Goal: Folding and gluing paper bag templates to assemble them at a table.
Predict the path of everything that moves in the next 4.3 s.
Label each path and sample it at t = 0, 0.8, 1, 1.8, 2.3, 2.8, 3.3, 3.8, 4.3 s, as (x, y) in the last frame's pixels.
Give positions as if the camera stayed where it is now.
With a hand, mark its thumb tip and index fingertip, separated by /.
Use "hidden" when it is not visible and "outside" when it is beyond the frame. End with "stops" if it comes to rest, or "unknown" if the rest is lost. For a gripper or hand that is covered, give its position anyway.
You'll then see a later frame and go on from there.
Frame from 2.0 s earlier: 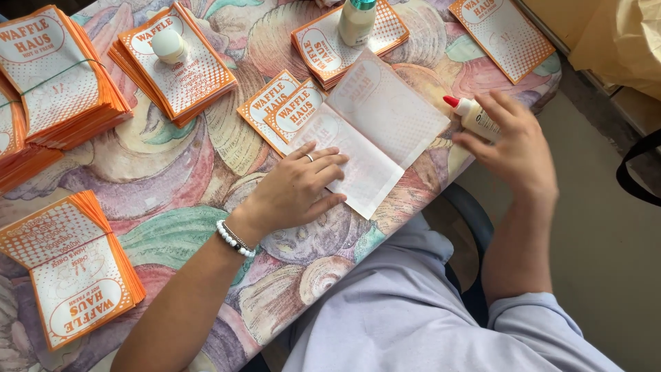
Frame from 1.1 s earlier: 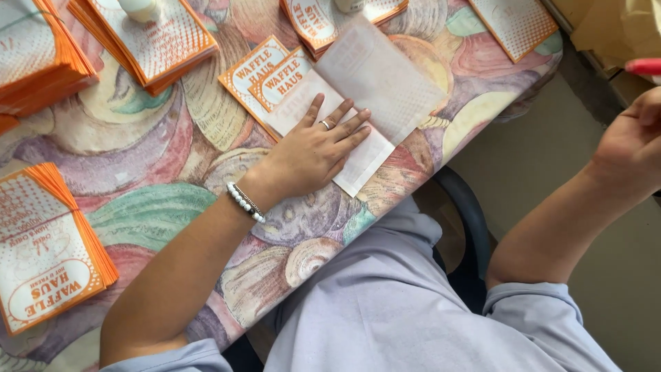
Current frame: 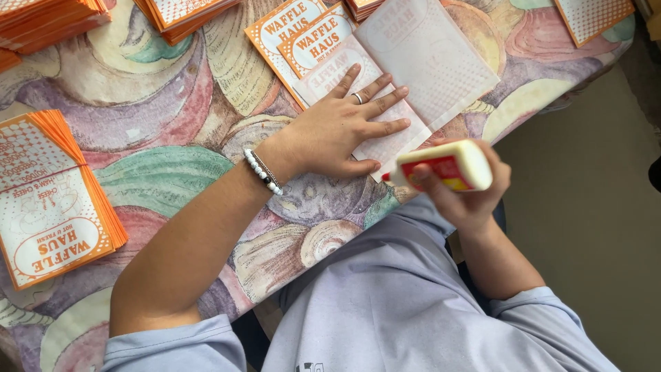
white glue bottle with red tip: (440, 168) (476, 136) (445, 165) (473, 144) (510, 121) (534, 107) (542, 110) (452, 172) (457, 160)
orange and white paper bag template: (399, 83) (398, 83) (397, 84) (396, 84) (393, 85) (382, 93) (401, 86) (400, 84) (397, 80)
left hand: (377, 167)/(409, 124) (376, 166)/(409, 123) (379, 167)/(409, 123) (376, 166)/(408, 122) (382, 167)/(412, 120) (393, 150)/(409, 106) (388, 155)/(398, 116) (387, 163)/(406, 130) (387, 164)/(406, 129)
right hand: (416, 165)/(439, 146) (454, 130)/(486, 118) (428, 154)/(450, 143) (468, 130)/(497, 123) (512, 105)/(526, 99) (553, 100)/(535, 89) (545, 101)/(548, 88) (428, 169)/(461, 152) (431, 153)/(463, 143)

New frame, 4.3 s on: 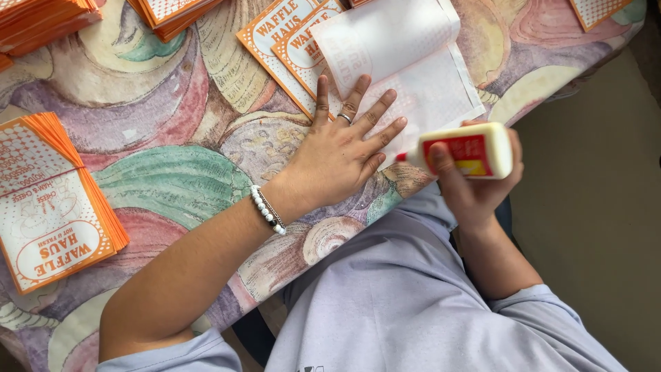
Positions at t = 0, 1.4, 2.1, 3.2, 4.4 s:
white glue bottle with red tip: (461, 152) (517, 128) (546, 117) (569, 96) (571, 65)
orange and white paper bag template: (398, 70) (397, 74) (396, 71) (397, 72) (409, 120)
left hand: (389, 158)/(408, 121) (386, 159)/(408, 119) (384, 161)/(406, 121) (385, 160)/(404, 121) (305, 81)/(329, 19)
right hand: (433, 145)/(466, 135) (495, 119)/(540, 115) (527, 103)/(571, 104) (561, 82)/(567, 96) (433, 92)/(452, 74)

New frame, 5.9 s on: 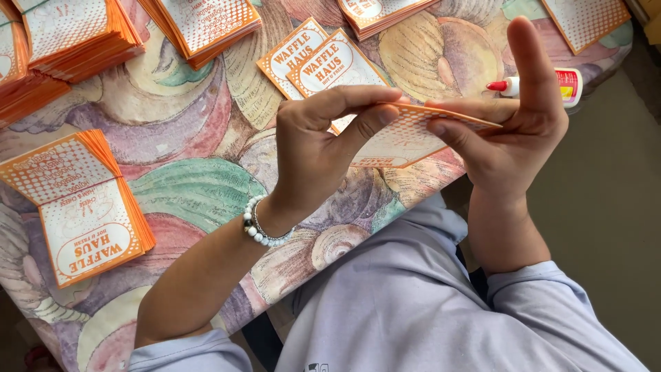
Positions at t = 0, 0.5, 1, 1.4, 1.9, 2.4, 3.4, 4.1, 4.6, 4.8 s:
orange and white paper bag template: (413, 132) (410, 136) (410, 133) (406, 140) (405, 129) (429, 121) (428, 120) (419, 114) (397, 114) (407, 116)
left hand: (395, 115)/(397, 95) (387, 115)/(391, 104) (383, 116)/(386, 104) (383, 115)/(386, 106) (339, 107)/(351, 83) (366, 105)/(364, 110) (352, 93)/(353, 89) (346, 89)/(349, 82) (357, 97)/(359, 91) (356, 97)/(358, 91)
right hand: (429, 120)/(518, 35) (431, 123)/(523, 34) (431, 120)/(516, 34) (429, 117)/(508, 27) (429, 123)/(505, 31) (480, 133)/(534, 39) (494, 102)/(573, 29) (488, 94)/(532, 36) (368, 104)/(392, 100) (428, 101)/(448, 97)

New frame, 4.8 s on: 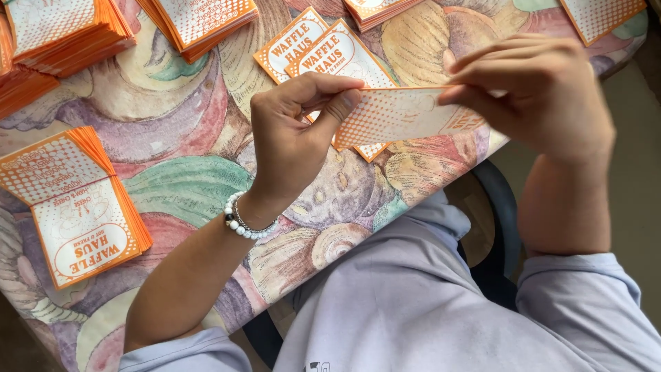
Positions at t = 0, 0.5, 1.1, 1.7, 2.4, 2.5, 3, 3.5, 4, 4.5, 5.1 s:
white glue bottle with red tip: (558, 78) (558, 78) (558, 78) (558, 78) (558, 78) (558, 78) (558, 78) (558, 78) (558, 78) (569, 78) (551, 143)
orange and white paper bag template: (413, 114) (409, 134) (425, 94) (541, 17) outside (593, 6) stops
orange and white paper bag template: (343, 74) (343, 74) (343, 74) (343, 74) (363, 82) (372, 88) (379, 95) (373, 120) (372, 132) (396, 113) (385, 107)
left hand: (358, 92)/(360, 86) (370, 106)/(371, 100) (332, 84)/(330, 75) (377, 134)/(383, 105) (377, 159)/(386, 127) (383, 162)/(393, 128) (380, 160)/(394, 139) (345, 136)/(351, 143) (360, 177)/(361, 152) (370, 153)/(409, 125) (384, 160)/(410, 134)
right hand: (434, 96)/(455, 92) (368, 114)/(386, 106) (499, 133)/(467, 151) (557, 1)/outside outside (500, 32)/outside (407, 133)/(417, 108) (388, 211)/(446, 106) (508, 131)/(489, 78) (572, 94)/(586, 66) (550, 146)/(572, 119)

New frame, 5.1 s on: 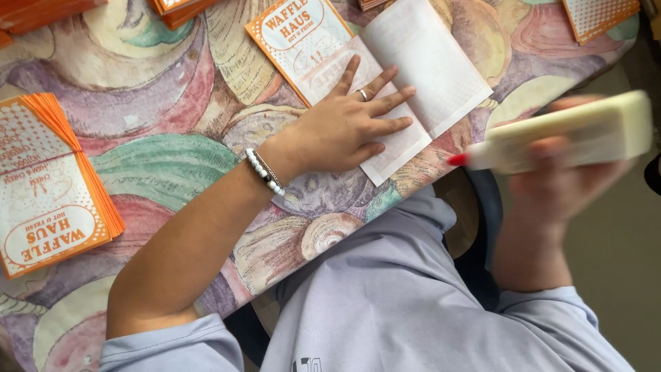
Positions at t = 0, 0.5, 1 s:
white glue bottle with red tip: (563, 134) (435, 171) (437, 175)
left hand: (383, 148)/(410, 122) (377, 173)/(412, 122) (377, 172)/(410, 119)
right hand: (556, 140)/(576, 114) (411, 169)/(436, 152) (421, 172)/(478, 174)

